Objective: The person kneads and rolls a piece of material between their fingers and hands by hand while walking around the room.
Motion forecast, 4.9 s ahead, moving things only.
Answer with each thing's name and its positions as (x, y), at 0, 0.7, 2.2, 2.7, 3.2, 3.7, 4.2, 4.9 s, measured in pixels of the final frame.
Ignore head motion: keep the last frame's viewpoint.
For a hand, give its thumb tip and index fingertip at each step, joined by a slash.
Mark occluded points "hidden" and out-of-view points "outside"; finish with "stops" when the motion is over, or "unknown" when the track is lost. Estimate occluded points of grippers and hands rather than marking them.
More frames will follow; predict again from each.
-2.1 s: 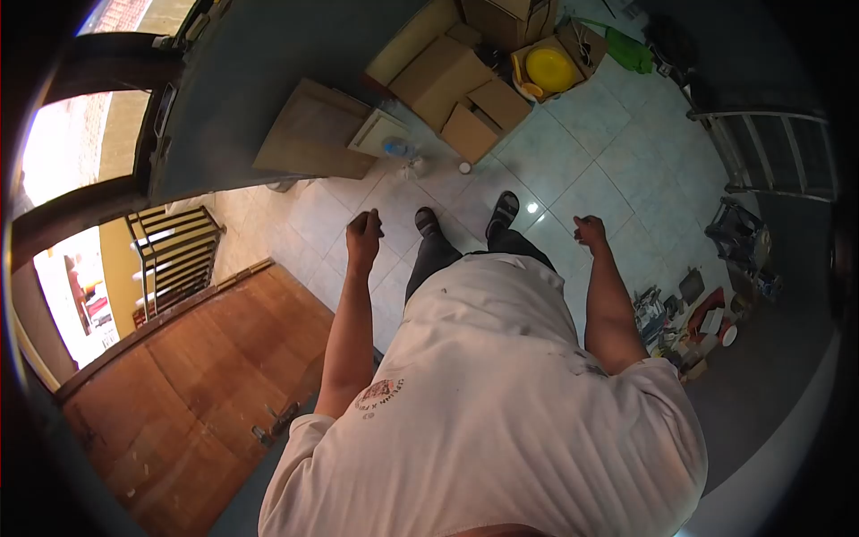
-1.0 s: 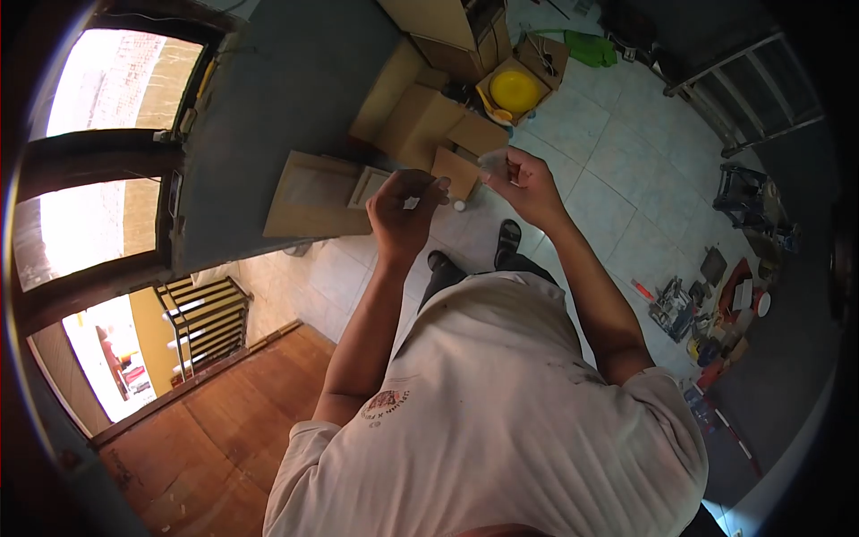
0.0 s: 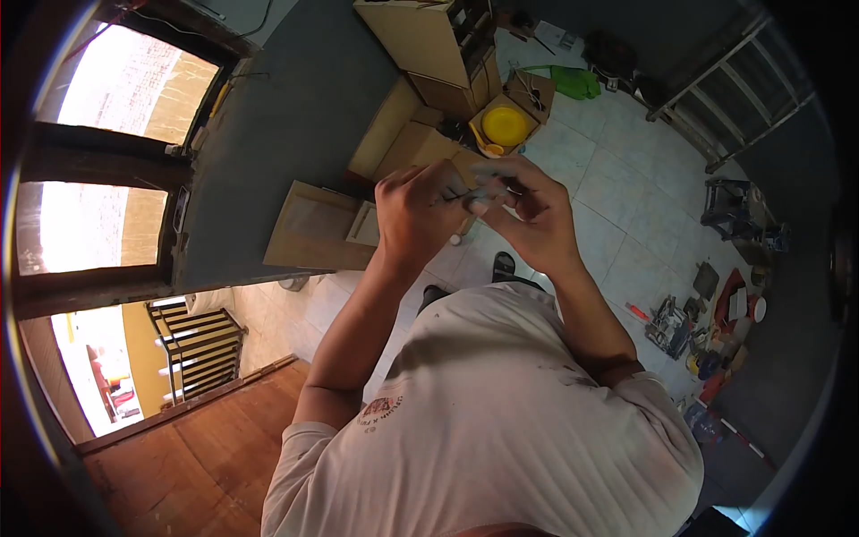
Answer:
small gray piece of material: (483, 192) (575, 201) (690, 278) (699, 265) (706, 254) (703, 273) (699, 278) (700, 269)
left hand: (475, 190)/(449, 185) (553, 191)/(533, 190) (665, 279)/(664, 280) (685, 259)/(680, 259) (691, 250)/(681, 250) (692, 254)/(681, 258) (686, 264)/(679, 263) (692, 251)/(695, 239)
right hand: (480, 193)/(478, 178) (575, 204)/(565, 198) (687, 256)/(673, 259) (693, 244)/(678, 252) (698, 236)/(685, 248) (698, 264)/(688, 268) (696, 273)/(688, 273) (709, 267)/(696, 265)

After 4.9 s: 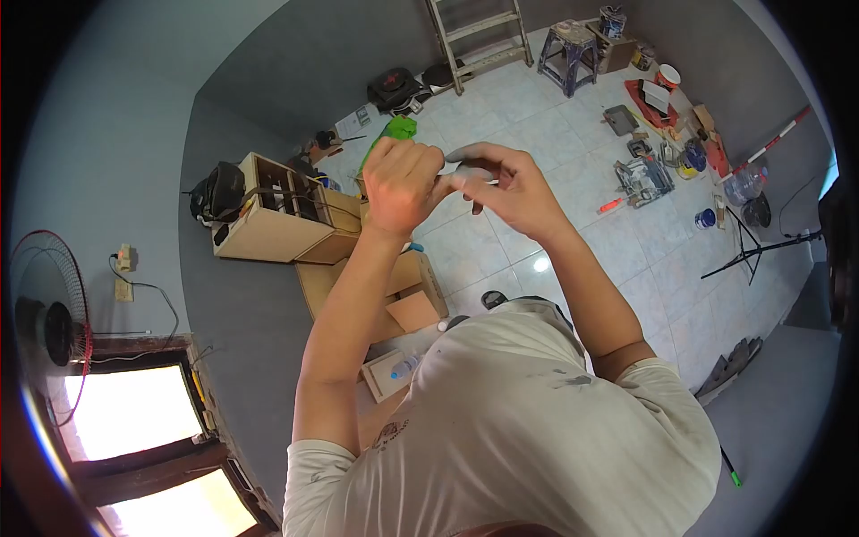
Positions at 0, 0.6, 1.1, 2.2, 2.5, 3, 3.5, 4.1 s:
small gray piece of material: (467, 175) (482, 210) (514, 314) (703, 397) (727, 366) (727, 277) (757, 233) (808, 302)
left hand: (456, 173)/(431, 173) (472, 198)/(457, 187) (514, 308)/(513, 285) (699, 388)/(716, 352) (719, 331)/(730, 291) (718, 275)/(713, 272) (748, 231)/(744, 216) (802, 298)/(805, 287)
right hand: (460, 168)/(458, 179) (495, 232)/(491, 213) (501, 338)/(508, 315) (702, 400)/(714, 376) (727, 373)/(725, 362) (737, 290)/(741, 274) (764, 238)/(764, 227) (812, 310)/(814, 305)

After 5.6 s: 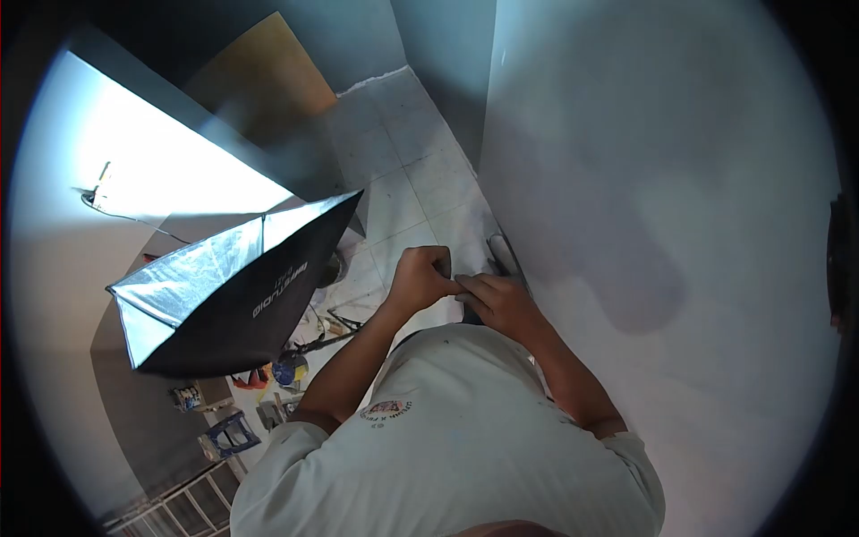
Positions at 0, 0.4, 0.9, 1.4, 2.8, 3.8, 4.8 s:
small gray piece of material: (460, 286) (436, 169) (336, 91) hidden hidden hidden hidden
left hand: (460, 286)/(443, 277) (435, 178)/(417, 183) (334, 97)/(327, 109) (304, 100)/(302, 103) (196, 111)/(190, 126) (154, 201)/(153, 212) (143, 201)/(141, 213)
right hand: (460, 302)/(462, 281) (434, 172)/(434, 156) (339, 94)/(329, 87) (303, 75)/(298, 78) (191, 94)/(191, 94) (146, 184)/(146, 186) (138, 190)/(136, 195)

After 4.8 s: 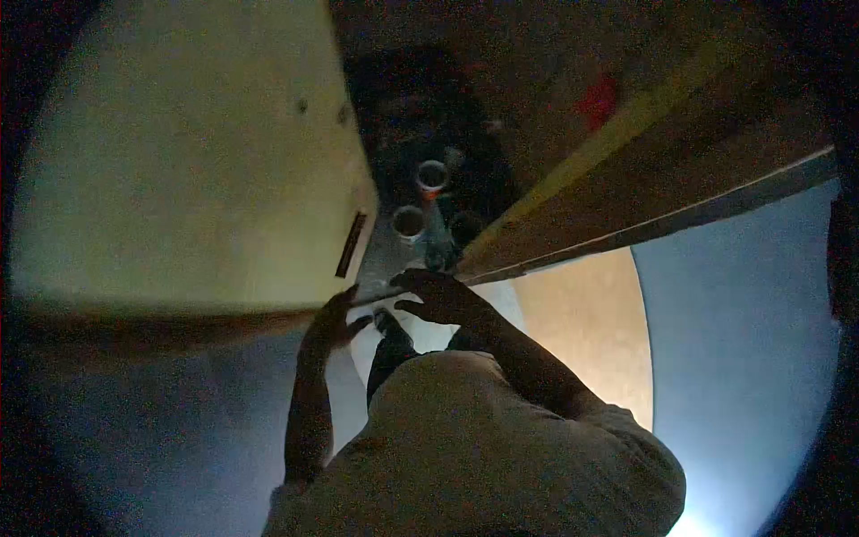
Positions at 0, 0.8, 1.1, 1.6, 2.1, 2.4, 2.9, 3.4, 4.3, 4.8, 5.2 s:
left hand: (371, 320)/(354, 285) (498, 484)/(462, 485) outside outside outside outside outside outside (176, 536)/(169, 530) (114, 472)/(109, 462) (95, 435)/(92, 426)
right hand: (399, 306)/(395, 282) (488, 470)/(471, 463) (485, 532)/(471, 528) outside outside outside outside outside (212, 488)/(214, 480) (204, 481)/(210, 484) (109, 391)/(113, 387)

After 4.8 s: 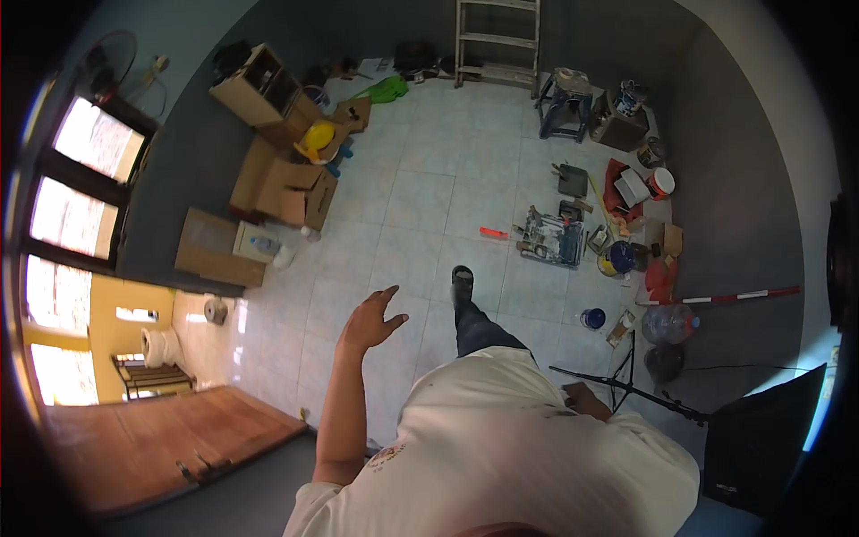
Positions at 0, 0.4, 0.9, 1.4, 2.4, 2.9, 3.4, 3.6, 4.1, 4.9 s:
small gray piece of material: hidden hidden hidden hidden hidden hidden hidden (507, 89) (516, 1) outside
left hand: (404, 318)/(392, 287) (364, 210)/(357, 192) (360, 96)/(363, 88) (423, 29)/(432, 25) outside/(528, 4) (525, 5)/(545, 11) (523, 7)/(517, 9) (521, 4)/(516, 9) (512, 7)/(533, 12) (514, 3)/(536, 11)
right hand: (563, 381)/(564, 387) (487, 169)/(498, 171) (482, 199)/(490, 212) (456, 173)/(458, 184) (471, 124)/(465, 129) (440, 96)/(434, 98) (469, 125)/(463, 132) (506, 80)/(507, 93) outside outside

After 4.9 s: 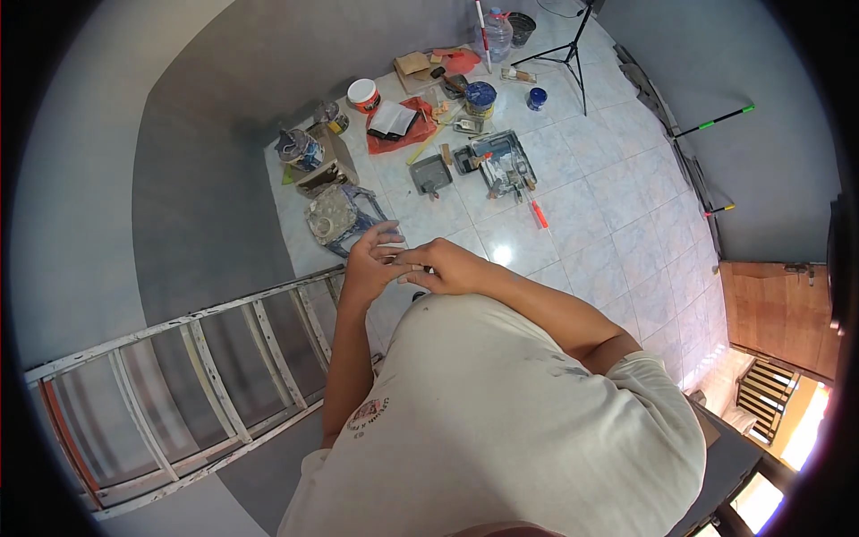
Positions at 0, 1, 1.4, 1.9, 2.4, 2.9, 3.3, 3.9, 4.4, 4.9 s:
small gray piece of material: (397, 263) (402, 263) (396, 276) (398, 272) (419, 260) (438, 266) (441, 251) (429, 257) (433, 262) (436, 264)
left hand: (414, 266)/(396, 224) (409, 264)/(392, 229) (413, 276)/(399, 243) (418, 275)/(400, 243) (430, 267)/(410, 237) (454, 265)/(434, 238) (452, 256)/(435, 227) (444, 252)/(421, 237) (445, 261)/(421, 245) (450, 259)/(436, 249)
right hand: (410, 284)/(399, 272) (412, 282)/(404, 264) (409, 295)/(400, 276) (413, 294)/(407, 276) (433, 284)/(426, 265) (459, 281)/(449, 264) (462, 269)/(443, 254) (450, 271)/(436, 253) (453, 279)/(450, 264) (457, 281)/(442, 271)

